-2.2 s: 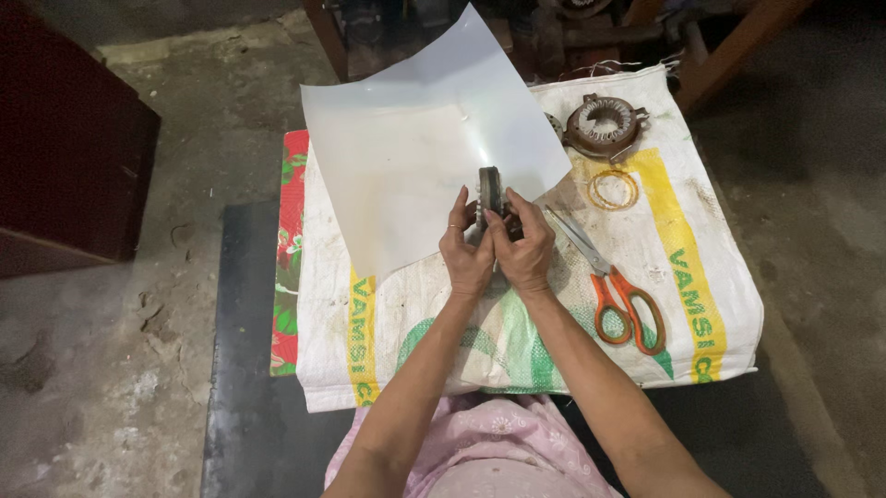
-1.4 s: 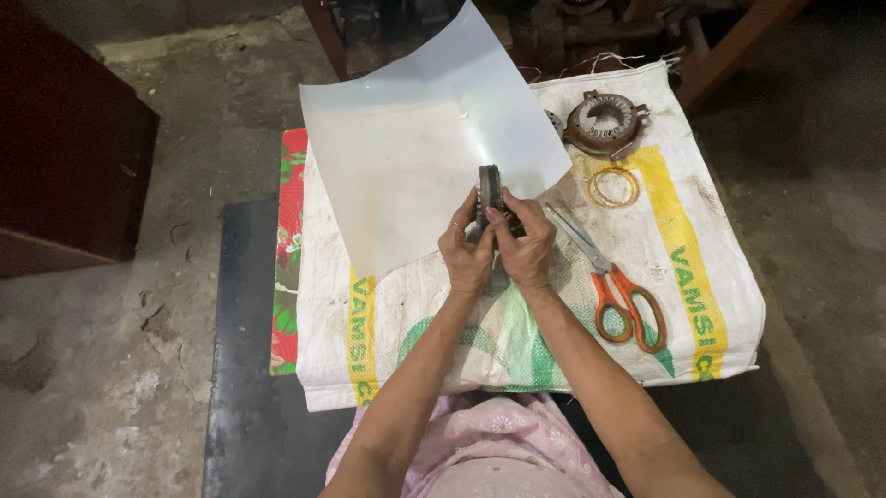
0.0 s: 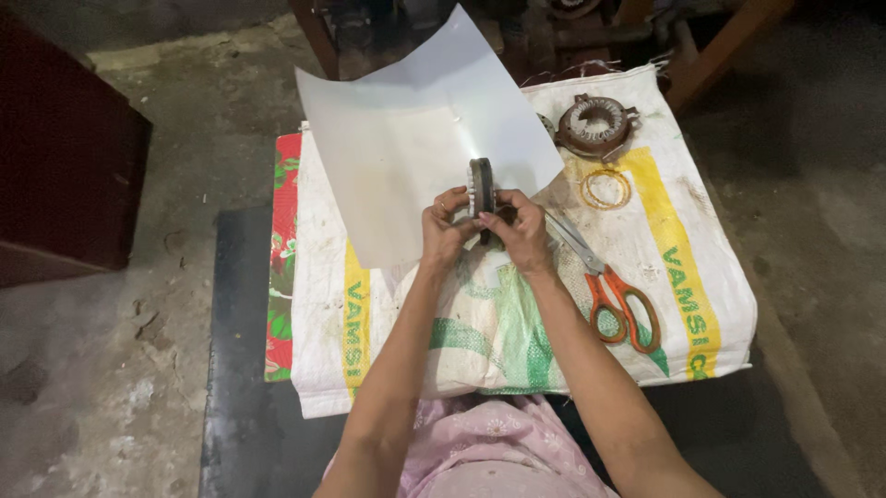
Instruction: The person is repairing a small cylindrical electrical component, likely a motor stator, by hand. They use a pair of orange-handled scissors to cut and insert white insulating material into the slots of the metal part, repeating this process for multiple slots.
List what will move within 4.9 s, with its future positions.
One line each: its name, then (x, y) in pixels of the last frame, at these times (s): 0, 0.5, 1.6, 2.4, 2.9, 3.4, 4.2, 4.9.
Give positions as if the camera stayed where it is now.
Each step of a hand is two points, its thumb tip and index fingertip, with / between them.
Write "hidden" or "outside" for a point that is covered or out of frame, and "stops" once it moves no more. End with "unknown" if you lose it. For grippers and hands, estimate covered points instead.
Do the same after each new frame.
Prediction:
left hand: (485, 224)/(478, 198) (479, 225)/(461, 189) (476, 223)/(461, 192) (477, 230)/(462, 197) (488, 238)/(461, 199) (491, 230)/(478, 209) (486, 229)/(462, 192) (483, 227)/(458, 193)
right hand: (481, 215)/(486, 201) (477, 217)/(492, 196) (480, 215)/(491, 195) (481, 217)/(491, 203) (482, 217)/(497, 217) (510, 209)/(497, 206) (478, 215)/(495, 188) (477, 218)/(497, 191)

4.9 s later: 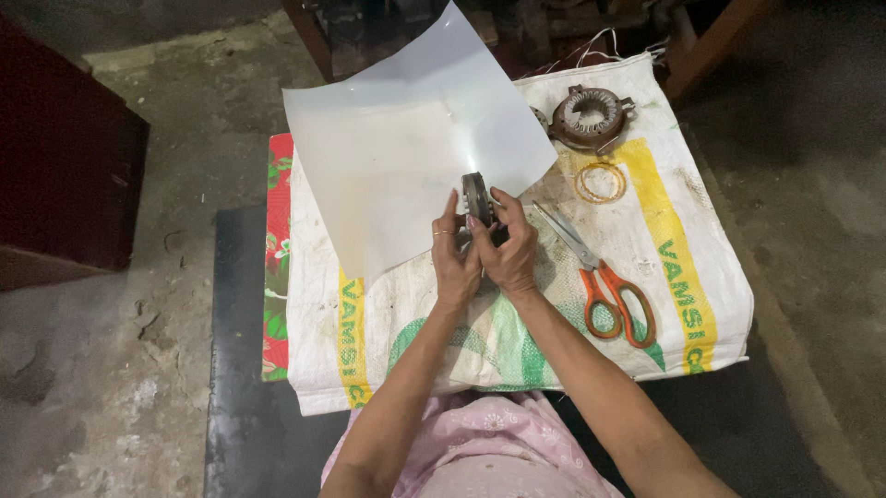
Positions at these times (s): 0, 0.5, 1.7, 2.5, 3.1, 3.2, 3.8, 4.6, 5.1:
left hand: (479, 226)/(453, 192) (481, 227)/(459, 191) (482, 231)/(455, 191) (480, 232)/(463, 196) (486, 224)/(443, 184) (481, 227)/(437, 179) (478, 213)/(435, 167) (481, 223)/(439, 179) (474, 221)/(452, 185)
right hand: (472, 217)/(492, 190) (469, 218)/(491, 187) (497, 211)/(495, 190) (473, 214)/(489, 190) (513, 200)/(510, 183) (499, 214)/(501, 183) (495, 219)/(507, 177) (490, 220)/(501, 184) (480, 213)/(500, 181)

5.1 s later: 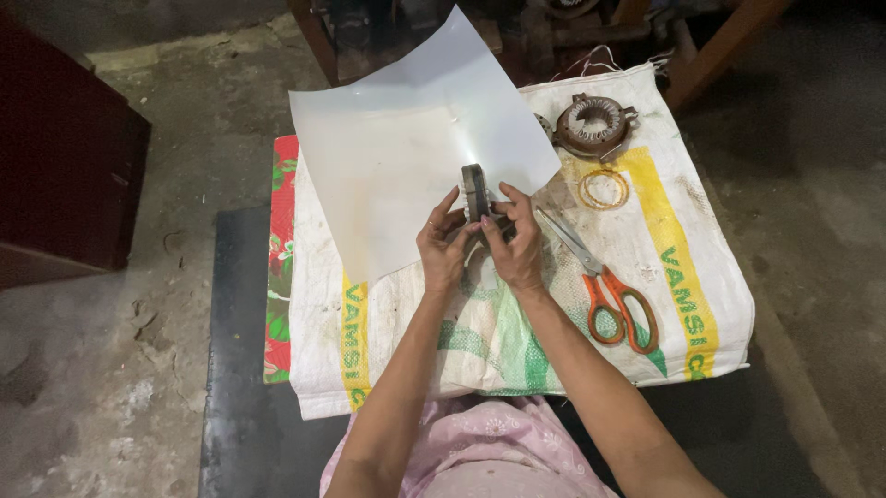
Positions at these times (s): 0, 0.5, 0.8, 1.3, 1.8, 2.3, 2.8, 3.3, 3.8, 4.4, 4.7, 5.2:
left hand: (477, 225)/(457, 189) (479, 225)/(460, 189) (479, 224)/(460, 189) (477, 221)/(441, 183) (475, 223)/(450, 185) (475, 222)/(456, 191) (474, 223)/(463, 195) (472, 222)/(463, 194) (470, 219)/(448, 186) (438, 212)/(446, 188) (470, 222)/(454, 191) (470, 223)/(463, 197)
right hand: (484, 218)/(504, 186) (481, 217)/(491, 187) (480, 218)/(490, 187) (485, 230)/(502, 185) (481, 221)/(511, 182) (483, 226)/(497, 196) (480, 222)/(493, 193) (481, 221)/(491, 195) (500, 210)/(509, 185) (480, 226)/(505, 182) stops

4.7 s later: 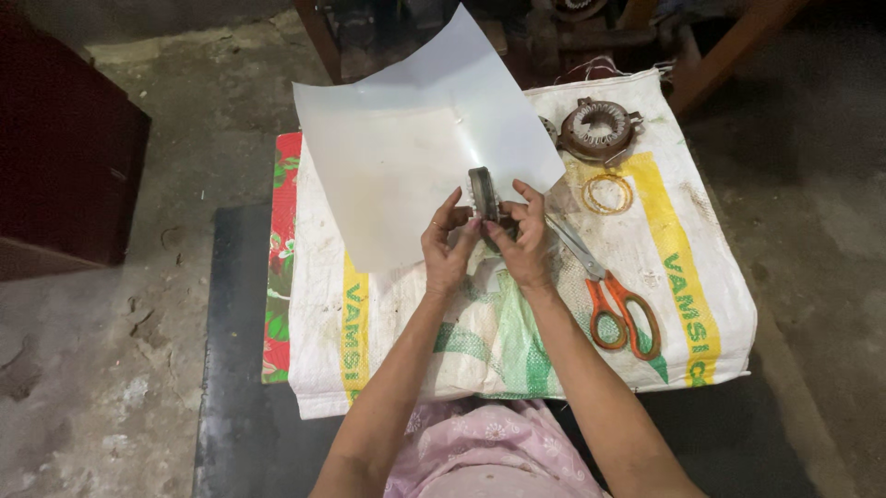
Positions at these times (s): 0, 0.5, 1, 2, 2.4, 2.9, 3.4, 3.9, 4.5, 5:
left hand: (476, 221)/(460, 190) (476, 222)/(469, 196) (480, 222)/(466, 191) (475, 219)/(476, 198) (470, 218)/(469, 194) (462, 221)/(470, 203) (469, 218)/(467, 194) (478, 223)/(471, 196) (488, 227)/(476, 205) (488, 226)/(479, 204)
right hand: (485, 224)/(515, 182) (481, 227)/(501, 192) (484, 226)/(503, 192) (486, 221)/(511, 194) (487, 223)/(507, 191) (487, 223)/(505, 190) (484, 217)/(498, 191) (487, 219)/(507, 184) (472, 193)/(481, 167) (501, 138)/(515, 152)

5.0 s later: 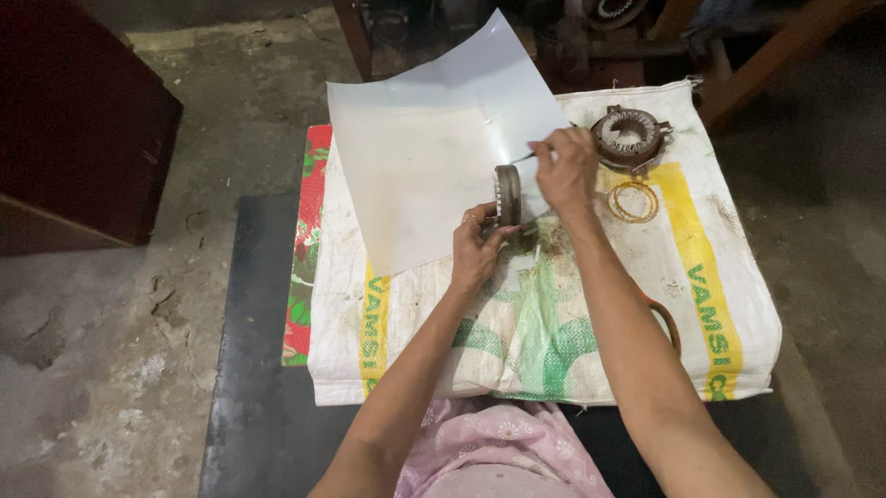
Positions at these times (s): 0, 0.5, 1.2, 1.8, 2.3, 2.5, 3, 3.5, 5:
small thin black strip: (527, 156) (565, 184) (622, 227) stops
left hand: (512, 227)/(505, 205) (513, 227)/(502, 204) (508, 228)/(503, 205) (510, 231)/(498, 207) (509, 220)/(498, 205) (513, 223)/(500, 206) (509, 217)/(501, 196) (503, 216)/(497, 195) (500, 214)/(496, 194)
right hand: (531, 140)/(543, 155) (596, 174)/(604, 184) (508, 218)/(531, 188) (510, 216)/(513, 212) (508, 235)/(513, 203) (512, 231)/(516, 213) (518, 224)/(527, 200) (514, 219)/(525, 199) (510, 221)/(524, 205)

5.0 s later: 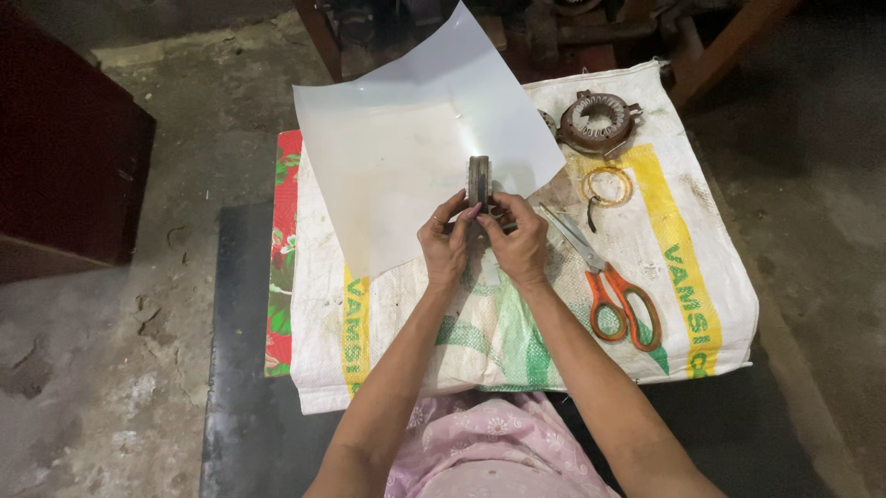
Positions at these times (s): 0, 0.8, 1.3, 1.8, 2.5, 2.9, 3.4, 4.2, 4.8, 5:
left hand: (471, 209)/(465, 190) (469, 208)/(467, 195) (471, 209)/(469, 199) (470, 211)/(469, 200) (461, 201)/(455, 182) (486, 210)/(453, 181) (461, 193)/(433, 177) (467, 209)/(503, 131) (453, 201)/(498, 121) (447, 217)/(493, 127)
right hand: (479, 215)/(492, 198) (478, 215)/(492, 198) (480, 214)/(492, 202) (482, 214)/(491, 201) (488, 206)/(501, 189) (527, 194)/(524, 184) (538, 195)/(535, 180) (524, 198)/(529, 182) stops

